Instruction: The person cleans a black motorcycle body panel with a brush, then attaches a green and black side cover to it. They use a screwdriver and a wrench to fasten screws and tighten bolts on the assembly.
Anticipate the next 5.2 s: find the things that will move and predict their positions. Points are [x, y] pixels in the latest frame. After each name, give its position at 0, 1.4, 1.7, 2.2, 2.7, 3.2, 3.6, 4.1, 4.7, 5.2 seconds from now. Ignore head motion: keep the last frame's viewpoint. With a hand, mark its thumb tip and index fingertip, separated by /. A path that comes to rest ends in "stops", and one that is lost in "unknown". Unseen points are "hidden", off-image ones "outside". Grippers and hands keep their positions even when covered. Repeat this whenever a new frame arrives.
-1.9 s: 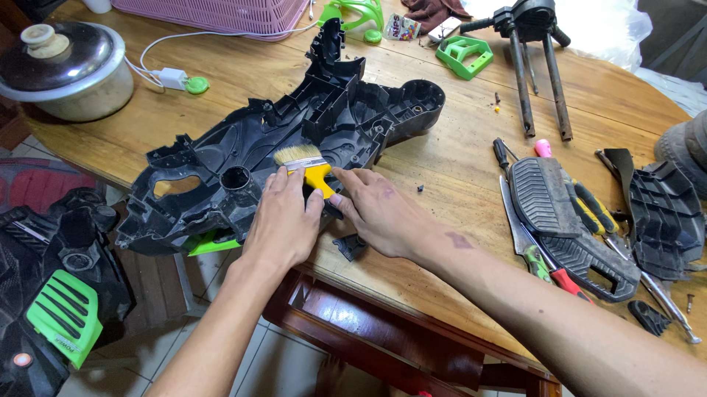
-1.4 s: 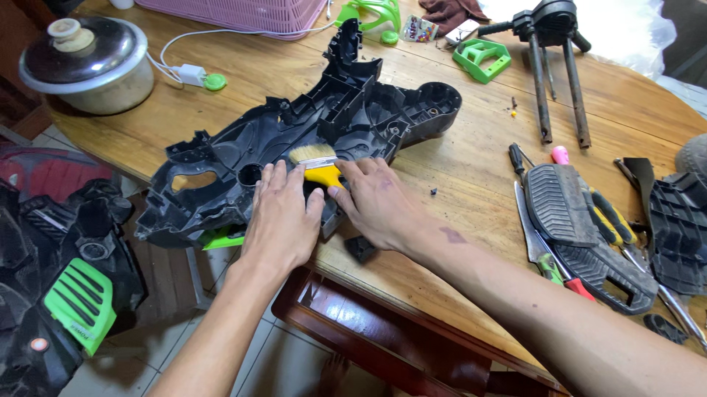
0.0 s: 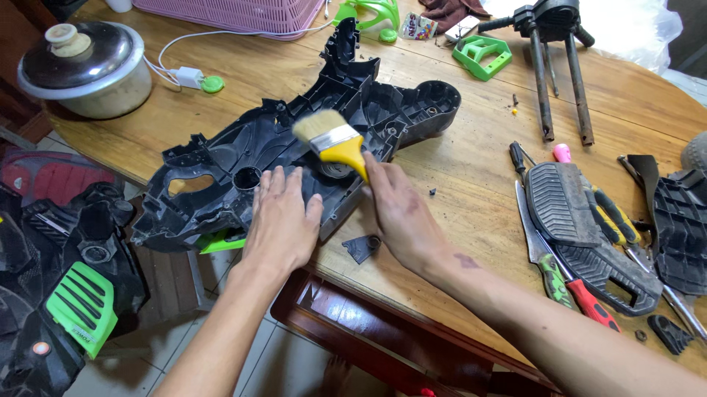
yellow-handled paintbrush: [340, 147] [449, 185] [475, 192] stops
green and black side cover: [66, 281] [66, 281] [66, 281] [66, 281] [66, 281] [66, 281] outside outside outside outside
left hand: [317, 198]/[293, 167] [274, 205]/[246, 174] [230, 225]/[197, 193] [159, 298]/[119, 272] [97, 344]/[50, 332] outside outside outside outside outside
right hand: [368, 193]/[363, 147] [443, 206]/[455, 180] [370, 179]/[379, 145] [250, 241]/[251, 201] [133, 297]/[126, 242] [56, 328]/[46, 264] [29, 358]/[21, 293] outside outside outside

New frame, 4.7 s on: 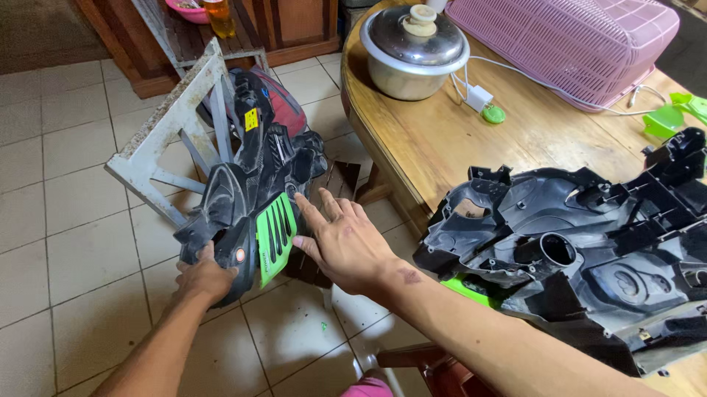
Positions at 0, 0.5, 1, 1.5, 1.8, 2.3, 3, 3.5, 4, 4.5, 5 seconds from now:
green and black side cover: [254, 198] [265, 198] [252, 205] [248, 171] [255, 144] [324, 110] [512, 123] [611, 162] [657, 202] [655, 211] [643, 221]
left hand: [238, 269]/[205, 241] [261, 275]/[221, 250] [243, 298]/[220, 280] [234, 295]/[193, 270] [228, 286]/[196, 252] [275, 281]/[251, 226] [476, 274]/[458, 211] [577, 254]/[565, 200] [607, 228]/[610, 206] [605, 226]/[608, 206] [564, 209]/[564, 201]
right hand: [298, 241]/[302, 192] [303, 235]/[311, 187] [311, 242]/[319, 192] [311, 242]/[324, 188] [319, 225]/[343, 166] [410, 184]/[455, 157] [669, 210]/[687, 205] outside outside outside outside

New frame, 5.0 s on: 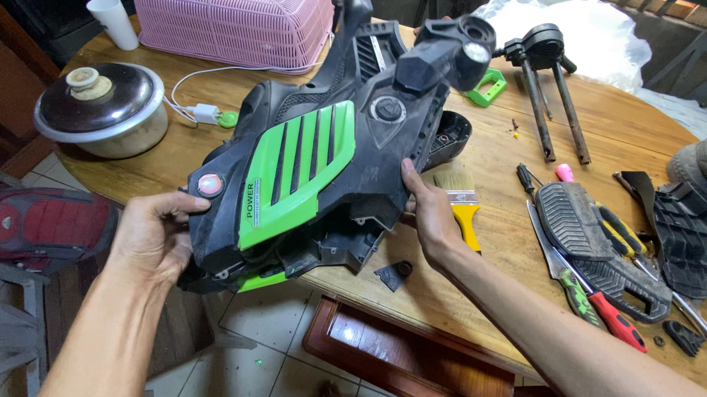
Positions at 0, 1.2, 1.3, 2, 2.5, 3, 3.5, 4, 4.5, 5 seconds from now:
black plastic body panel: [337, 245] [337, 245] [337, 245] [337, 245] [337, 245] [337, 245] [362, 237] [368, 234] [352, 232] [340, 236]
green and black side cover: [331, 143] [337, 157] stops
left hand: [199, 201]/[208, 191] [176, 184]/[187, 178] [176, 187]/[187, 181] [181, 189]/[193, 184] [175, 196]/[194, 197] [156, 219]/[175, 213] [148, 212]/[168, 208] [153, 215]/[167, 205] [166, 221]/[175, 213] [159, 220]/[171, 216]
right hand: [409, 162]/[386, 188] [387, 188]/[387, 227] [384, 188]/[390, 232] [381, 199]/[397, 241] [428, 176]/[422, 198] [450, 163]/[444, 154] [444, 164]/[435, 152] [438, 168]/[435, 149] [433, 161]/[421, 156] [430, 158]/[420, 161]

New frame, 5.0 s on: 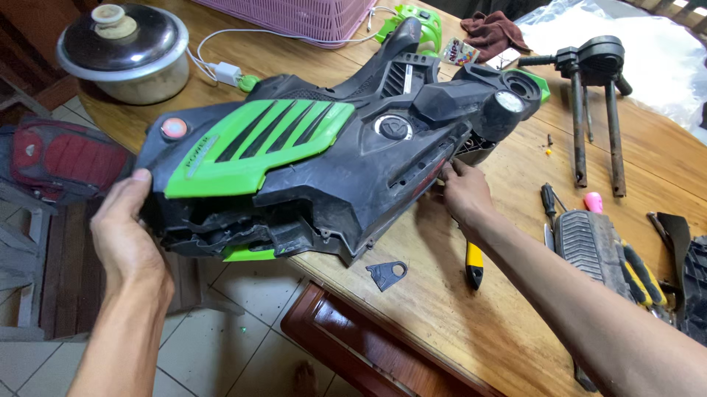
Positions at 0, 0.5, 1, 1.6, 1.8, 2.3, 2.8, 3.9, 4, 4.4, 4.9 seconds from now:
black plastic body panel: [293, 234] [295, 240] [294, 239] [291, 243] [295, 239] [293, 238] [296, 237] [339, 213] stops
green and black side cover: [340, 143] [340, 148] [338, 145] [340, 151] [340, 150] [339, 147] [342, 147] [364, 130] stops
left hand: [140, 175]/[155, 174] [167, 200]/[171, 190] [223, 243]/[177, 209] [219, 250]/[174, 222] [222, 260]/[175, 225] [222, 249]/[175, 223] [224, 246]/[183, 218] [283, 221]/[226, 202] [281, 224]/[228, 203] [277, 222]/[228, 207] [270, 222]/[229, 204]
right hand: [445, 162]/[434, 163] [447, 158]/[436, 161] [461, 163]/[453, 160] [459, 164]/[451, 166] [454, 160]/[448, 164] [460, 159]/[449, 159] [459, 159]/[449, 158] [421, 197]/[425, 193] [407, 209]/[423, 198] [404, 218]/[407, 218] [400, 216]/[411, 206]

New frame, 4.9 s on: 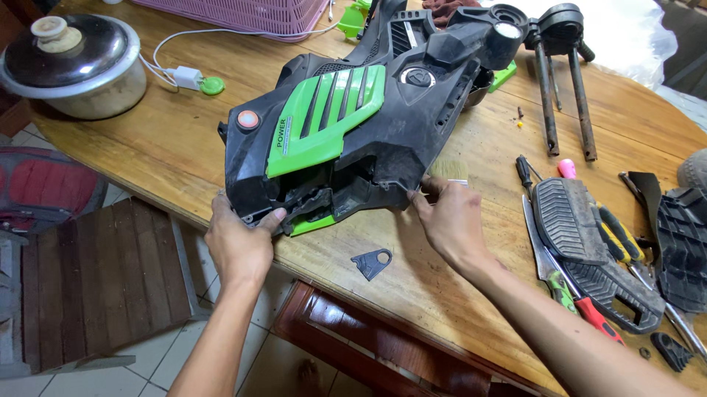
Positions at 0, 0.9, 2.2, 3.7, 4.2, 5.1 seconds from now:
black plastic body panel: [356, 196] [355, 195] [354, 193] [311, 208] [309, 209] [300, 210]
left hand: [282, 211]/[239, 199] [245, 224]/[242, 204] [277, 213]/[241, 202] [368, 200]/[352, 185] [368, 198]/[350, 188] [360, 208]/[347, 187]
right hand: [411, 189]/[419, 179] [410, 191]/[435, 182] [410, 194]/[433, 184] [392, 216]/[415, 208] [392, 216]/[412, 212] [390, 222]/[406, 215]

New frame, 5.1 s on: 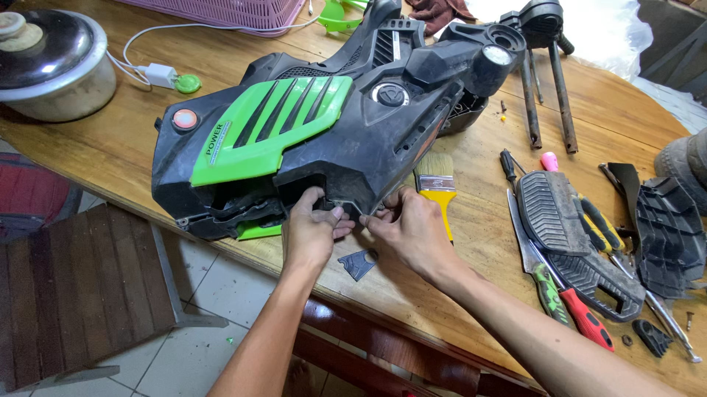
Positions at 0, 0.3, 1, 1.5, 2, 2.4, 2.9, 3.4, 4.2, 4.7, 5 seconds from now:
black plastic body panel: [276, 213] [275, 213] [268, 214] [255, 200] [272, 195] [273, 196] [274, 198] [275, 196] [265, 196] [302, 197] [324, 186]
green and black side cover: [334, 121] [330, 120] [327, 121] [319, 115] [316, 113] [314, 114] [318, 115] [314, 113] [302, 113] [295, 105] [297, 96]
left hand: [339, 209]/[325, 188] [336, 208]/[321, 188] [336, 206]/[322, 190] [313, 195]/[306, 180] [320, 204]/[313, 202] [322, 204]/[320, 203] [329, 211]/[325, 207] [330, 209]/[322, 206] [331, 216]/[297, 209] [311, 208]/[304, 198] [295, 188]/[290, 187]
right hand: [367, 223]/[384, 215] [365, 218]/[386, 211] [382, 205]/[376, 208] [361, 200]/[350, 214] [350, 200]/[343, 215] [358, 196]/[342, 213] [350, 201]/[345, 214] [373, 198]/[364, 215] [417, 145]/[411, 126] [419, 145]/[414, 129] [418, 161]/[416, 142]

